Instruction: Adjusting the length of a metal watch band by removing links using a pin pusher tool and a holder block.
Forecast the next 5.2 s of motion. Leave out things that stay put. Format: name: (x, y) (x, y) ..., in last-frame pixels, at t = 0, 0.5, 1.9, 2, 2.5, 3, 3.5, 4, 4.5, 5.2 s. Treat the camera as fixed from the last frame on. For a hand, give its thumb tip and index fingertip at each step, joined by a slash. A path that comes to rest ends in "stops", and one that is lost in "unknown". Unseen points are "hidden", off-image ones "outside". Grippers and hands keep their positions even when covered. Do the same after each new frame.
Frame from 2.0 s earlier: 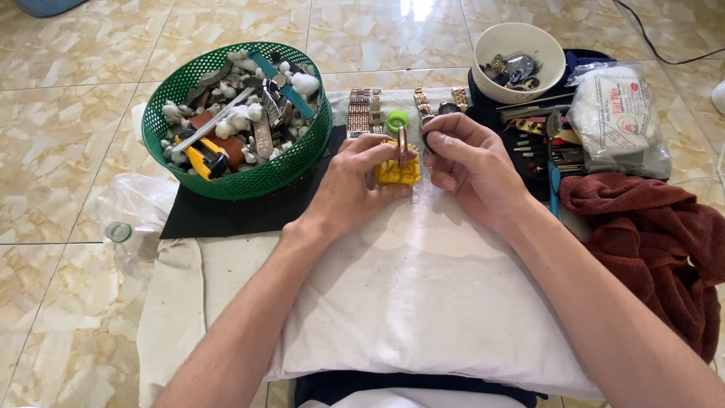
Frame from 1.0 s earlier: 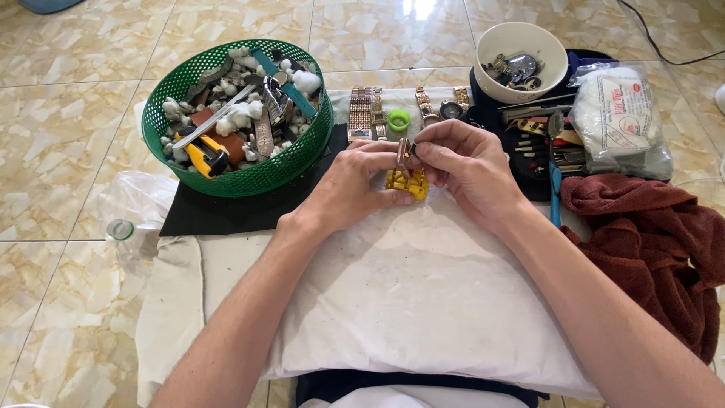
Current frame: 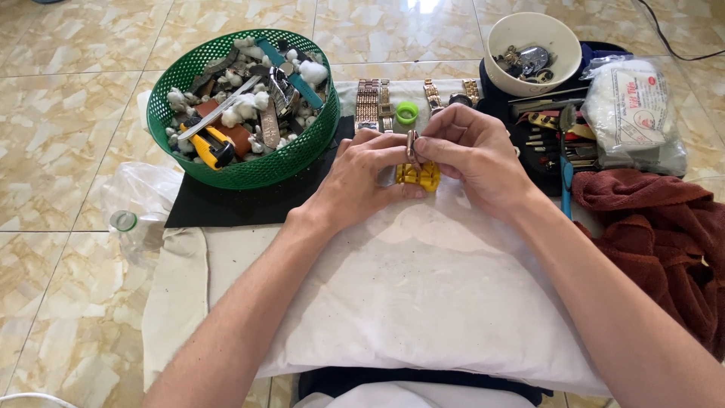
left hand: (428, 194)/(425, 163) (429, 194)/(426, 161) (429, 195)/(426, 162) (429, 195)/(426, 161) (428, 195)/(425, 159) (428, 194)/(425, 159) (430, 192)/(427, 161) (426, 182)/(414, 156) stops
right hand: (416, 145)/(423, 133) (421, 144)/(432, 131) (420, 140)/(437, 135) (422, 145)/(438, 134) (411, 155)/(429, 140) (412, 157)/(435, 143) (418, 139)/(419, 127) (434, 139)/(425, 123) (426, 147)/(426, 134) (426, 143)/(425, 130)

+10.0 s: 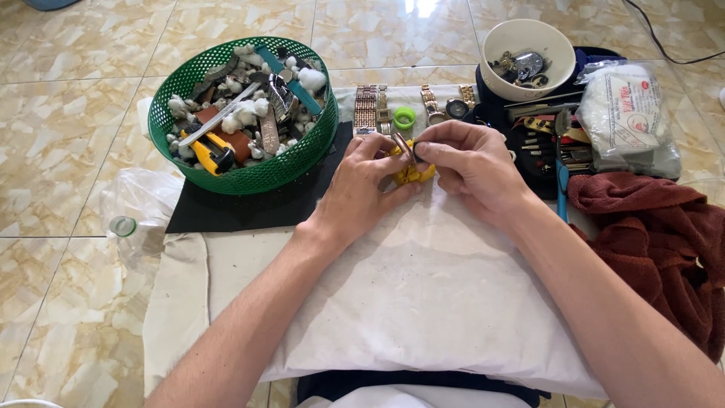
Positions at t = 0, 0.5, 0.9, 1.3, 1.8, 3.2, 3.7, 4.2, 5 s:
small dark abrasive pad: (416, 151) (415, 157) (418, 153) (415, 158) (416, 155) (415, 152) (414, 157) (414, 154) (428, 142)
left hand: (420, 183)/(417, 157) (420, 187)/(416, 158) (418, 187)/(415, 157) (421, 189)/(415, 159) (421, 188)/(416, 161) (420, 188)/(416, 160) (420, 188)/(416, 160) (419, 187)/(415, 160) (417, 197)/(427, 172)
right hand: (424, 150)/(422, 138) (421, 153)/(419, 141) (423, 151)/(420, 141) (418, 154)/(416, 143) (421, 151)/(421, 141) (422, 151)/(420, 139) (421, 153)/(418, 143) (423, 153)/(419, 141) (435, 141)/(435, 129)

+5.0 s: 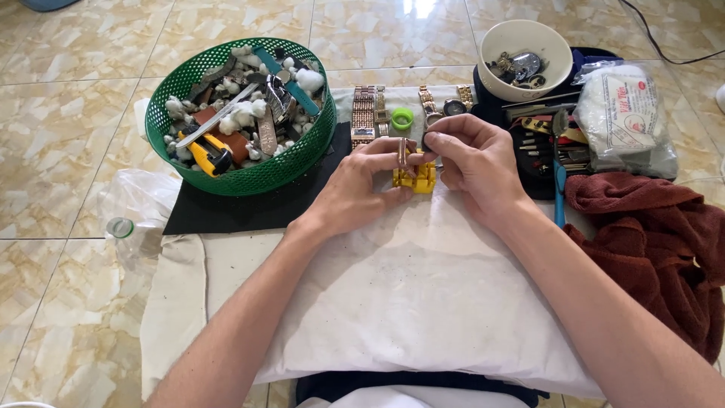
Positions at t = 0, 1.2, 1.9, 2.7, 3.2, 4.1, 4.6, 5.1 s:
yellow holder block: (415, 177) (406, 165) (407, 161) (402, 167) stops
rose-gold rectangular watch case: (403, 154) (402, 148) (405, 138) stops
small dark abrasive pad: (426, 142) (427, 144) (433, 150) (423, 159) (428, 146) stops
left hand: (416, 196)/(426, 171) (412, 188)/(391, 153) (395, 180)/(374, 149) (409, 181)/(408, 153) stops
right hand: (433, 140)/(433, 128) (434, 141)/(433, 131) (439, 142)/(436, 137) (428, 153)/(424, 144) (431, 142)/(430, 131) stops

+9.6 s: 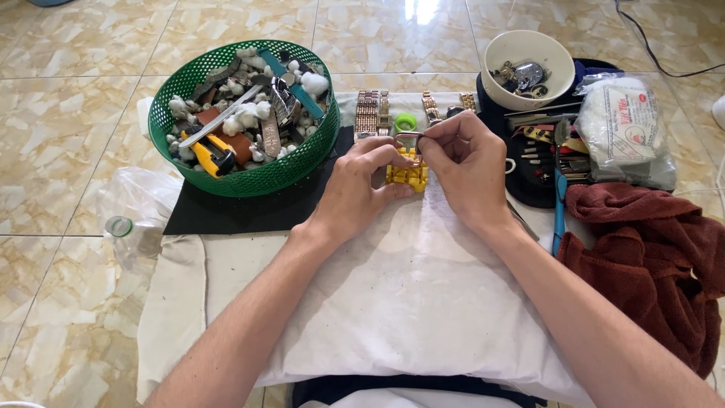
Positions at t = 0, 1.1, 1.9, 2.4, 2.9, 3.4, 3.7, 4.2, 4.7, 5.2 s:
small dark abrasive pad: (419, 144) (417, 151) (418, 151) (441, 155) (432, 158) (432, 158) (432, 158) (432, 158) (432, 158) hidden
metal tweezers: (521, 220) (521, 220) (521, 220) hidden hidden hidden hidden (470, 161) (446, 132) (429, 134)
right hand: (425, 146)/(427, 136) (422, 154)/(424, 144) (424, 157)/(424, 145) (448, 160)/(442, 154) (465, 186)/(476, 170) (457, 172)/(457, 163) (470, 198)/(486, 195) (462, 181)/(475, 139) (445, 140)/(444, 124) (434, 141)/(429, 132)

